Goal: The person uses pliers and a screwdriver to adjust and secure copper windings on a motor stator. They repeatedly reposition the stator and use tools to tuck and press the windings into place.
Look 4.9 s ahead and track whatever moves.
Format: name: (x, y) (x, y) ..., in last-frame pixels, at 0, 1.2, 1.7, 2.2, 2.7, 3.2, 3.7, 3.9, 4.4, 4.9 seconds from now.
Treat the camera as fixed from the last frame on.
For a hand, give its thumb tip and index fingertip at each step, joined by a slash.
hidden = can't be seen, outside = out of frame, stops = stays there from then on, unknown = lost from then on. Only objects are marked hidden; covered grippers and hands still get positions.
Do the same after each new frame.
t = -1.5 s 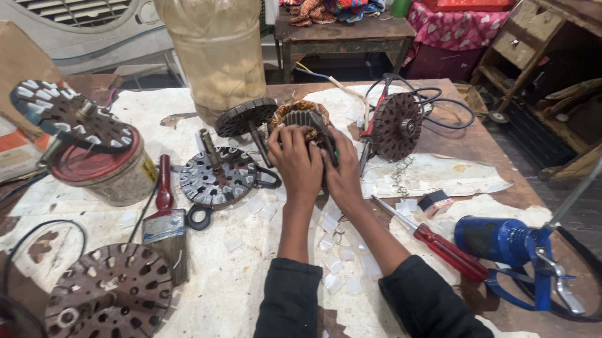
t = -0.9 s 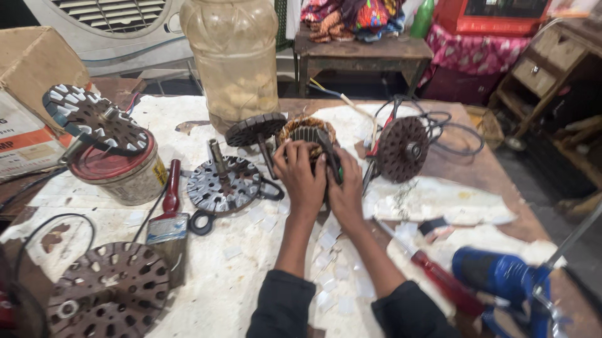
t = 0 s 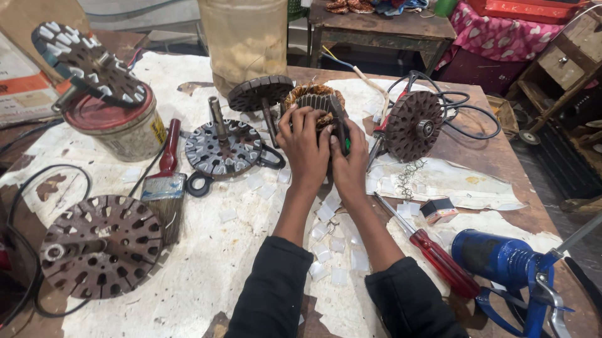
metal cutting pliers: (340, 126) (350, 124) (357, 121) (357, 122) (382, 122) (377, 118) (374, 119) stops
right hand: (333, 138)/(344, 119) (337, 138)/(349, 127) (342, 133)/(350, 128) (344, 131)/(366, 124) (356, 141)/(364, 137) (358, 148)/(360, 131) (355, 149)/(358, 132) stops

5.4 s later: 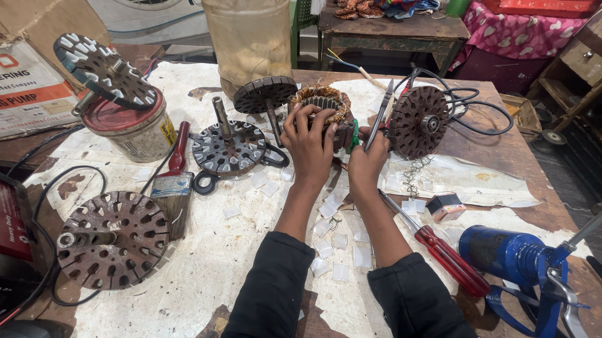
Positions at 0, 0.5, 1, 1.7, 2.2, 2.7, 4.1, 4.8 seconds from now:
metal cutting pliers: (379, 116) (365, 114) (383, 117) (382, 106) (367, 127) (363, 133) (361, 132) (340, 132)
left hand: (335, 126)/(332, 114) (326, 123)/(331, 113) (324, 124)/(330, 113) (333, 124)/(331, 113) (339, 126)/(329, 113) (336, 125)/(328, 112) (339, 127)/(330, 113) (332, 130)/(320, 105)
right hand: (360, 148)/(363, 132) (353, 145)/(360, 113) (360, 142)/(358, 131) (376, 138)/(367, 115) (381, 152)/(373, 134) (379, 155)/(374, 147) (374, 148)/(375, 141) (350, 151)/(343, 148)

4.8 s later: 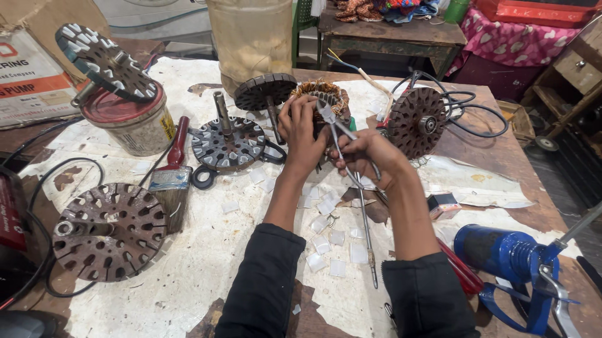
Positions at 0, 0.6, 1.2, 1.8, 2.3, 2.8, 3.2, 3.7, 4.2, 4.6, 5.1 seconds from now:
metal cutting pliers: (339, 131) (361, 131) (357, 130) (356, 132) (357, 134) (358, 138) (356, 140) (345, 139) (353, 130) (365, 137) (357, 124)
right hand: (347, 150)/(341, 147) (378, 150)/(366, 147) (368, 145)/(369, 136) (354, 133)/(363, 144) (351, 134)/(355, 148) (353, 133)/(358, 153) (353, 135)/(355, 153) (352, 129)/(344, 148) (347, 131)/(341, 137) (370, 136)/(363, 126) (362, 144)/(350, 133)

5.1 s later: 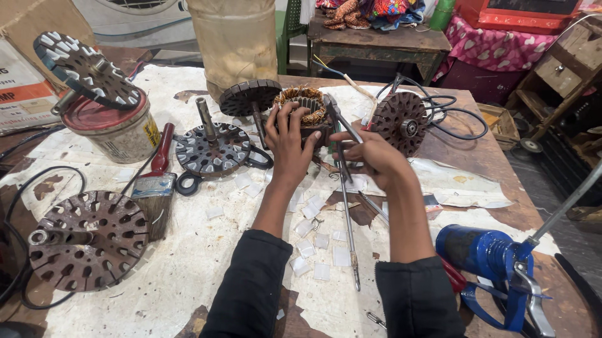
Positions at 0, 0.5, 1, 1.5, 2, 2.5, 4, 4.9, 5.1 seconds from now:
metal cutting pliers: (343, 129) (350, 139) (351, 138) (350, 134) (348, 135) (347, 138) (346, 143) (359, 121) (354, 111)
right hand: (348, 148)/(336, 137) (359, 164)/(349, 155) (363, 160)/(352, 152) (365, 156)/(354, 149) (359, 152)/(355, 155) (341, 159)/(352, 162) (351, 157)/(348, 165) (357, 144)/(350, 128) (356, 143)/(346, 119)

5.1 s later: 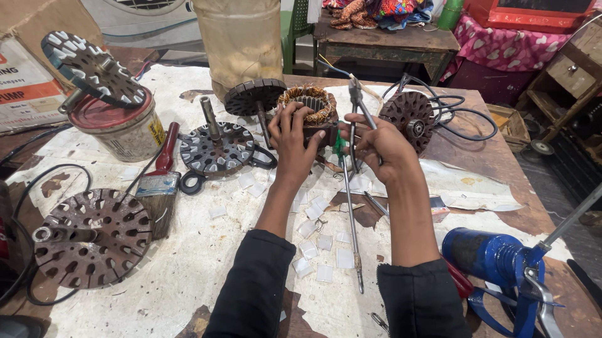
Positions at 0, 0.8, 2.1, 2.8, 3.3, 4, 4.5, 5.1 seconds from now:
metal cutting pliers: (359, 111) (354, 132) (345, 139) (344, 139) (340, 138) (334, 130) (332, 127) (373, 110)
right hand: (361, 144)/(351, 119) (368, 157)/(348, 141) (360, 156)/(346, 145) (355, 162)/(351, 150) (335, 150)/(333, 154) (334, 160)/(339, 156) (351, 153)/(353, 142) (360, 145)/(377, 133)

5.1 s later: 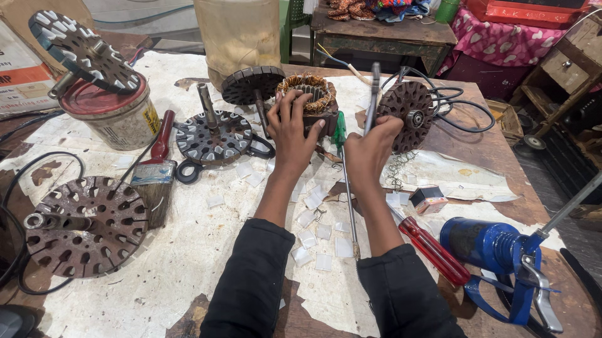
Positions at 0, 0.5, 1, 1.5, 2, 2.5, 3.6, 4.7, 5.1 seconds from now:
metal cutting pliers: (372, 101) (348, 124) (343, 133) (336, 130) (337, 126) (330, 120) (322, 115) (331, 114) (334, 123)
left hand: (323, 125)/(310, 98) (322, 124)/(309, 98) (319, 122)/(315, 103) (319, 122)/(314, 101) (319, 121)/(303, 93) (318, 120)/(300, 91) (298, 102)/(297, 101) (304, 108)/(301, 98) (308, 107)/(311, 103)
right hand: (358, 137)/(375, 124) (361, 152)/(342, 132) (359, 151)/(333, 141) (355, 149)/(334, 138) (352, 142)/(342, 134) (328, 122)/(319, 128) (317, 121)/(310, 122) (330, 133)/(328, 123) (349, 142)/(343, 127)

